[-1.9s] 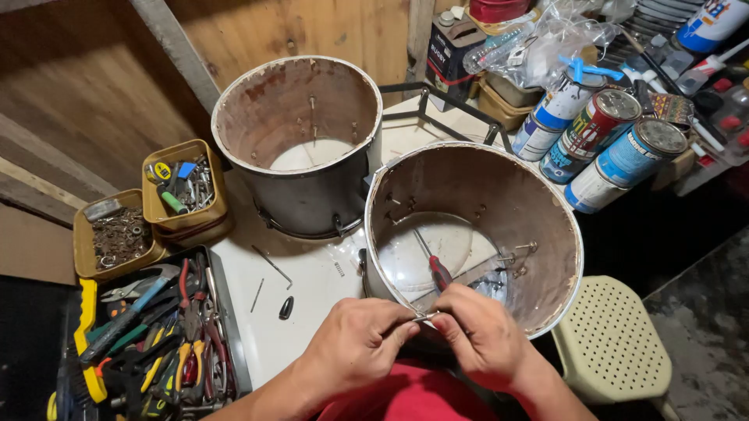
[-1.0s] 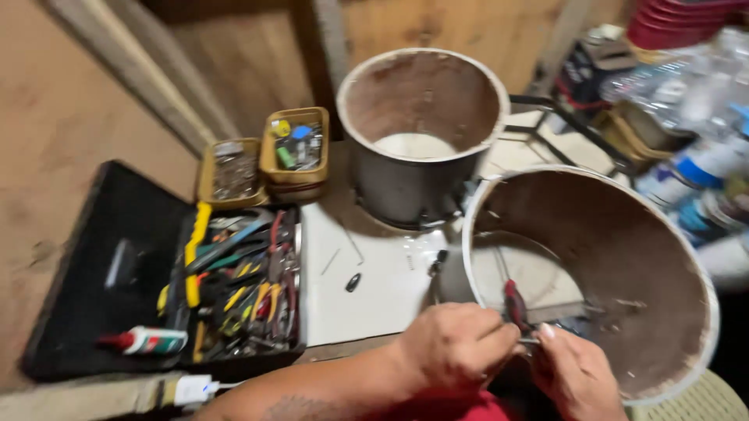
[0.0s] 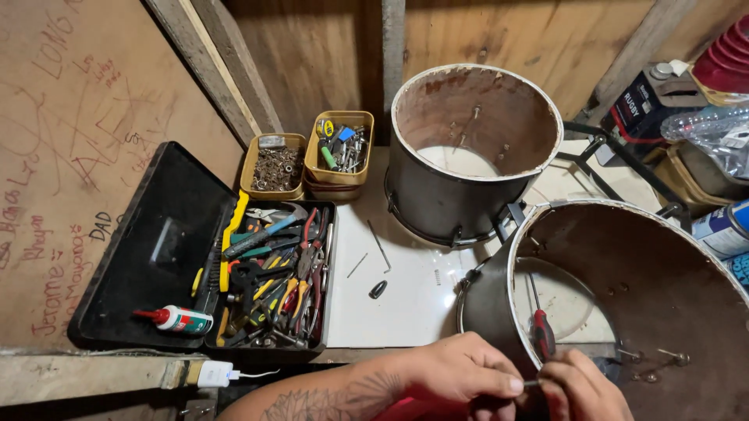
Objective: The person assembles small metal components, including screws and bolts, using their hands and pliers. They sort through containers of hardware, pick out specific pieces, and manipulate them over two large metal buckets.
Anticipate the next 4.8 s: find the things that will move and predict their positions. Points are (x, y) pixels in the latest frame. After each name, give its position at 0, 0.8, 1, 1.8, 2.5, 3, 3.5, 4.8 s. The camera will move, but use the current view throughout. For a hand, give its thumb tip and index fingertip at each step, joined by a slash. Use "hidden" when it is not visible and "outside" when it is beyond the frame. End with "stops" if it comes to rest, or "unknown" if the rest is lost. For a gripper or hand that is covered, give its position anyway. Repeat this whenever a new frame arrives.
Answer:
short steel bolt with washer: (529, 382) (550, 346) (554, 352) (561, 359) (532, 373) (542, 367) (547, 364) (526, 379)
left hand: (520, 388)/(521, 402) (533, 355)/(538, 334) (539, 356)/(541, 340) (553, 370)/(554, 357) (511, 381)/(502, 380) (527, 376)/(507, 378) (537, 373)/(533, 362) (507, 388)/(491, 388)
right hand: (553, 376)/(540, 371) (590, 344)/(568, 374) (584, 348)/(566, 377) (581, 350)/(579, 387) (570, 371)/(561, 387) (572, 362)/(573, 391) (577, 358)/(579, 392) (565, 383)/(553, 392)

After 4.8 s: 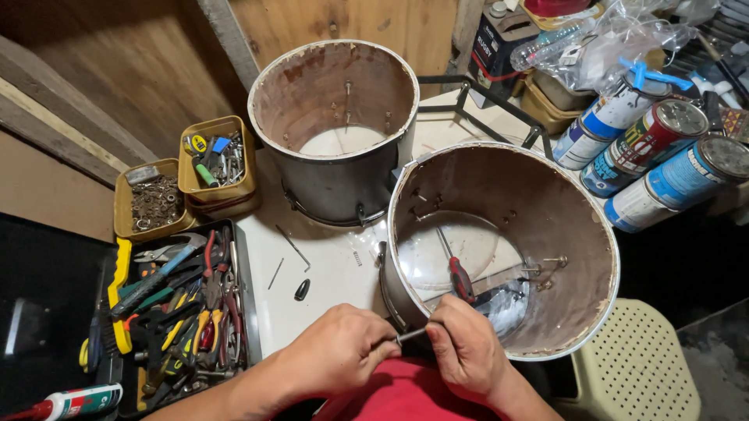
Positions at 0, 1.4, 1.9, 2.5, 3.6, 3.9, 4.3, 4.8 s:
short steel bolt with washer: (410, 334) (415, 329) (429, 313) (424, 322) (404, 323) (409, 322) (408, 319) (409, 327)
left hand: (399, 348)/(388, 353) (404, 344)/(396, 337) (410, 297)/(399, 333) (414, 331)/(411, 326) (409, 323)/(412, 323) (407, 315)/(404, 323) (398, 312)/(398, 335) (401, 322)/(408, 342)
right hand: (432, 328)/(433, 338) (438, 323)/(434, 330) (453, 315)/(448, 330) (447, 311)/(447, 333) (426, 324)/(416, 317) (424, 326)/(416, 321) (429, 321)/(422, 319) (428, 324)/(423, 318)

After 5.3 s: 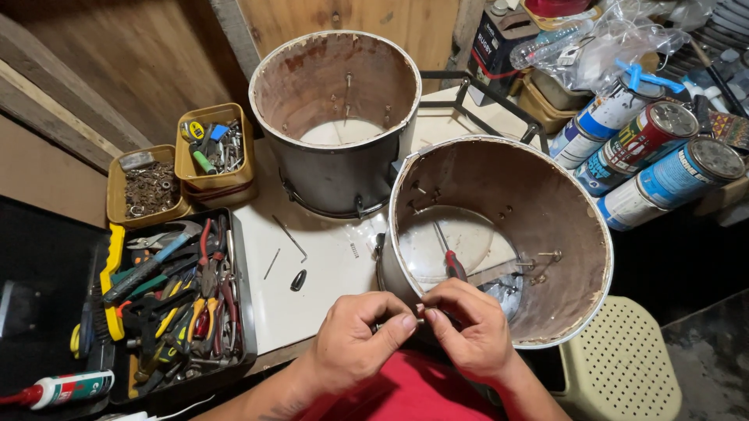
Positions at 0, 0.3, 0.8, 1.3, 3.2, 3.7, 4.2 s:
short steel bolt with washer: (392, 324) (395, 328) (396, 330) (395, 329) (401, 334) (377, 290) (362, 263)
small metal lug nut: (420, 308) (419, 308) (420, 309) (421, 311) (454, 300) (461, 299) (469, 291)
left hand: (410, 319)/(412, 329) (412, 327)/(413, 331) (415, 334)/(412, 330) (413, 335)/(413, 325) (406, 334)/(431, 321) unknown
right hand: (427, 308)/(422, 307) (428, 308)/(423, 307) (426, 310)/(422, 308) (430, 314)/(423, 309) (460, 298)/(455, 290) (471, 302)/(464, 292) (474, 296)/(471, 284)

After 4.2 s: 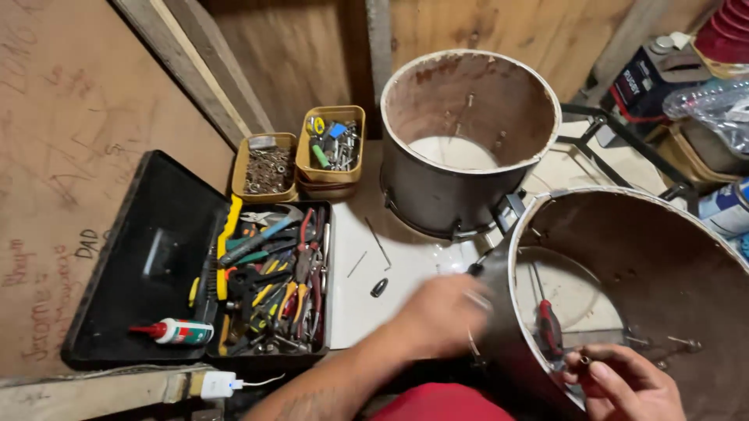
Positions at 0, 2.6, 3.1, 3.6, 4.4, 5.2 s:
short steel bolt with washer: (476, 299) (396, 288) stops
small metal lug nut: (585, 360) hidden hidden hidden (578, 339) (575, 340)
left hand: (476, 322)/(466, 325) (308, 164)/(317, 162) (318, 166)/(322, 166) (319, 163)/(321, 155) (549, 323)/(564, 331) (543, 332)/(544, 338)

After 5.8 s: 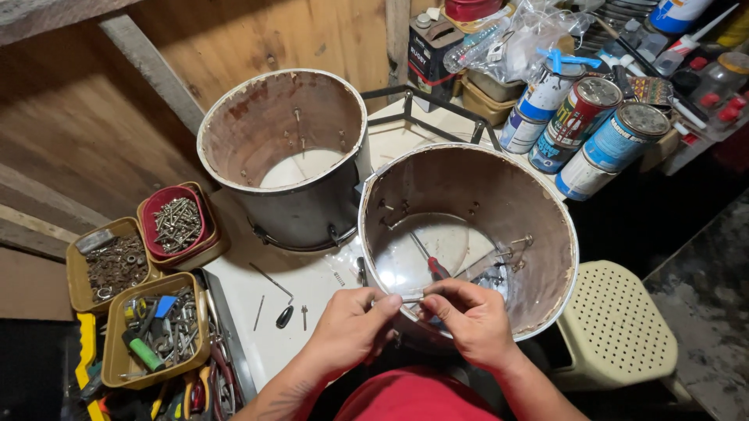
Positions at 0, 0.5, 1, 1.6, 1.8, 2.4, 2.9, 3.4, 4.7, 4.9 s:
small metal lug nut: (423, 298) (421, 305) (422, 305) (421, 307) (421, 306) (421, 307) (414, 317) (406, 330) (416, 332) (418, 333)
long silver bolt: (400, 301) (394, 309) (406, 308) (396, 311) (406, 309) (399, 311) (407, 325) (403, 341) hidden hidden
left hand: (396, 296)/(392, 321) (398, 316)/(399, 316) (397, 304)/(395, 318) (400, 316)/(401, 308) (395, 300)/(388, 328) (400, 313)/(402, 318) (399, 335)/(406, 340) (410, 353)/(414, 334) (401, 346)/(415, 342) (407, 346)/(413, 343)
right hand: (427, 300)/(425, 296) (426, 303)/(423, 298) (424, 305)/(423, 301) (423, 306)/(421, 305) (424, 306)/(423, 305) (426, 305)/(424, 307) (419, 311)/(417, 308) (410, 326)/(407, 320) (418, 342)/(424, 303) (420, 344)/(425, 308)

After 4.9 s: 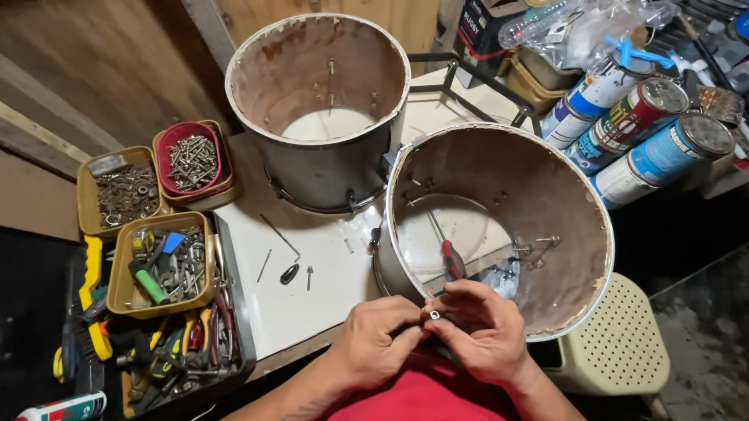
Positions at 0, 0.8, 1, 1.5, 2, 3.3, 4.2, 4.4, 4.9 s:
left hand: (422, 326)/(428, 324) (428, 326)/(420, 327) (424, 326)/(439, 316) (426, 327)/(433, 324) (429, 326)/(426, 327) (431, 328)/(442, 316) (421, 319)/(424, 309) (415, 311)/(420, 325) (398, 327)/(400, 320)
right hand: (434, 326)/(446, 290) (435, 323)/(446, 295) (433, 323)/(446, 294) (436, 323)/(448, 295) (434, 324)/(447, 301) (437, 322)/(450, 303) (443, 313)/(455, 293) (436, 308)/(441, 293) (439, 303)/(442, 320)

